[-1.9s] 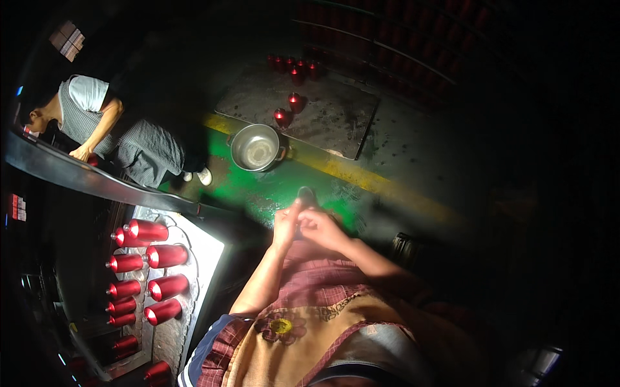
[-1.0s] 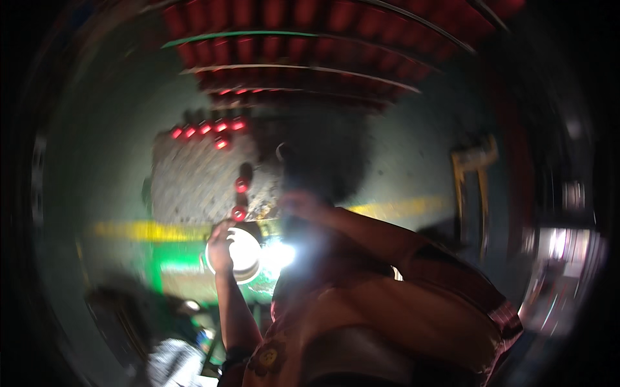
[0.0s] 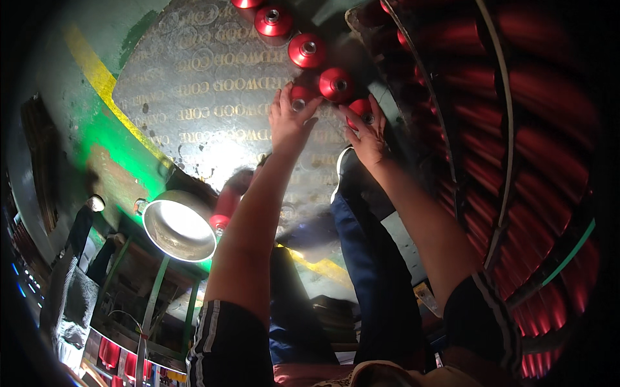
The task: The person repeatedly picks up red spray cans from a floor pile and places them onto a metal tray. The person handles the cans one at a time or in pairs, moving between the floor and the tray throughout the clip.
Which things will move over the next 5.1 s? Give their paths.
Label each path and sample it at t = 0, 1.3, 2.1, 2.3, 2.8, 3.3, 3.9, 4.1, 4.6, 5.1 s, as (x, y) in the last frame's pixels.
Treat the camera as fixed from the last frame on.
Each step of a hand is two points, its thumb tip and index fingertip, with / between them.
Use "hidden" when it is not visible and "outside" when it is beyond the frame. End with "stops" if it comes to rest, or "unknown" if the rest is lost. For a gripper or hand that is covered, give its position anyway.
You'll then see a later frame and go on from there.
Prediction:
red metal can: (301, 98) (169, 310) (175, 230) (197, 165) (229, 146) (229, 148) stops
red metal can: (359, 112) (200, 328) (263, 208) (282, 150) (293, 163) stops
red metal can: (306, 50) (306, 50) (306, 50) (306, 50) (306, 50) (300, 48) (190, 304) (185, 365) (154, 380) (132, 378)
red metal can: (335, 84) (335, 84) (335, 84) (335, 84) (335, 84) (331, 85) (398, 255) (376, 310) outside outside
left hand: (314, 121)/(321, 100) (157, 296)/(160, 292) (133, 243)/(134, 223) (197, 172)/(183, 159) (244, 148)/(248, 135) (308, 74)/(323, 56) (179, 321)/(147, 303) (163, 369)/(136, 353) (143, 384)/(145, 386) (135, 384)/outside
right hand: (348, 131)/(343, 110) (175, 307)/(170, 306) (292, 206)/(284, 178) (276, 170)/(266, 160) (300, 172)/(290, 160) (320, 104)/(314, 87) (411, 275)/(434, 259) (405, 342)/(437, 325) outside outside

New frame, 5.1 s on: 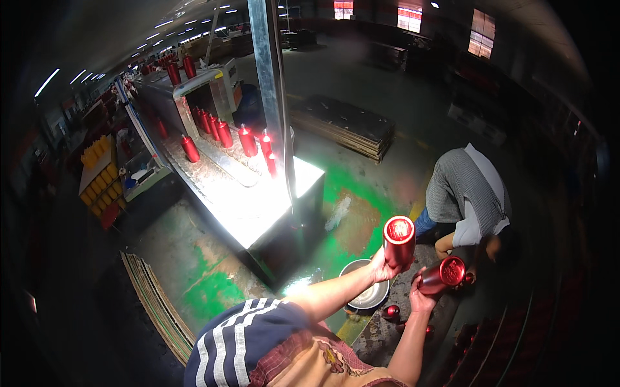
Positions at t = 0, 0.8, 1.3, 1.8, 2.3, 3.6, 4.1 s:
red metal can: (398, 242) (262, 296) (206, 275) (161, 262) (165, 208) (188, 157) (168, 144)
red metal can: (441, 276) (382, 335) (287, 296) (219, 244) (213, 215) (198, 169) (170, 151)
left hand: (391, 237)/(409, 247) (269, 267)/(287, 275) (198, 255)/(210, 254) (153, 257)/(162, 250) (148, 206)/(158, 206) (194, 167)/(197, 159) (157, 164)/(161, 164)
right hand: (445, 282)/(434, 269) (392, 328)/(384, 320) (294, 282)/(282, 279) (219, 227)/(209, 229) (219, 200)/(211, 205) (196, 180)/(198, 170) (157, 169)/(158, 158)

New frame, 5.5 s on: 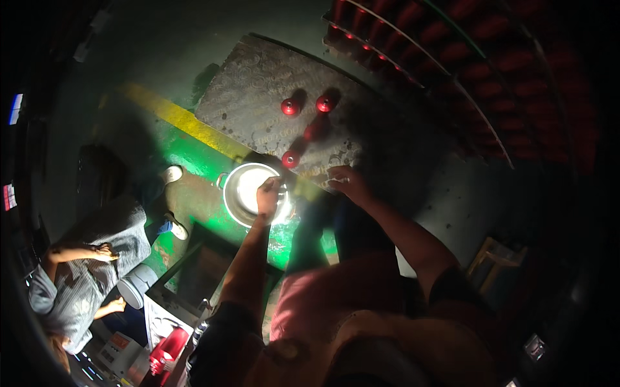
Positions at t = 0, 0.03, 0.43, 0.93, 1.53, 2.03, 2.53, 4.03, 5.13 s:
red metal can: (290, 106) (290, 106) (290, 106) (290, 106) (301, 100) (306, 200) outside outside outside
red metal can: (325, 103) (325, 103) (325, 103) (325, 103) (329, 108) (393, 154) (361, 255) outside outside
red metal can: (314, 131) (314, 131) (306, 134) (321, 125) (345, 126) (395, 188) (384, 271) outside outside
red metal can: (291, 159) (291, 159) (290, 158) (283, 137) (284, 141) hidden hidden outside outside
left hand: (276, 179)/(282, 179) (278, 175)/(282, 174) (294, 157)/(292, 155) (289, 134)/(280, 126) (295, 139)/(293, 132) (317, 204)/(314, 191) (307, 341)/(301, 332) outside outside
right hand: (331, 186)/(329, 173) (328, 180)/(326, 167) (308, 151)/(302, 146) (313, 130)/(312, 118) (337, 124)/(337, 118) (402, 165)/(404, 157) (377, 252)/(374, 247) outside outside

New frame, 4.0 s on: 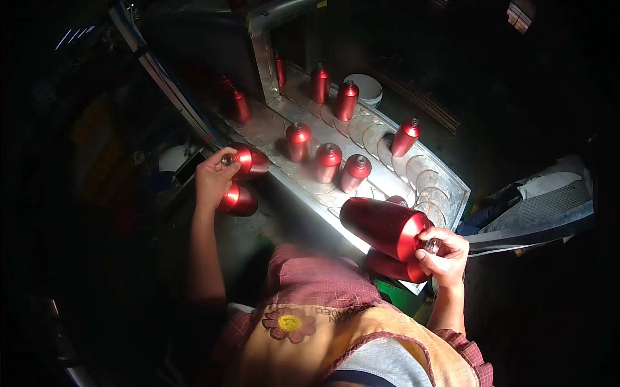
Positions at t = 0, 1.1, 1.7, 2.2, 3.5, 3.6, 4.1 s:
red metal can: (246, 161) (268, 116) (252, 90) (259, 105) hidden hidden hidden
red metal can: (383, 224) (381, 99) (365, 97) (365, 97) hidden hidden hidden
red metal can: (397, 266) (376, 114) (381, 108) (361, 93) hidden hidden hidden
red metal can: (235, 199) (222, 57) (222, 57) (222, 57) hidden hidden hidden
left hand: (240, 165)/(239, 154) (289, 116)/(296, 111) (260, 100)/(250, 87) (271, 113)/(273, 104) outside outside outside
right hand: (415, 253)/(421, 237) (391, 99)/(396, 95) (399, 92)/(404, 88) (449, 148)/(461, 139) outside outside outside

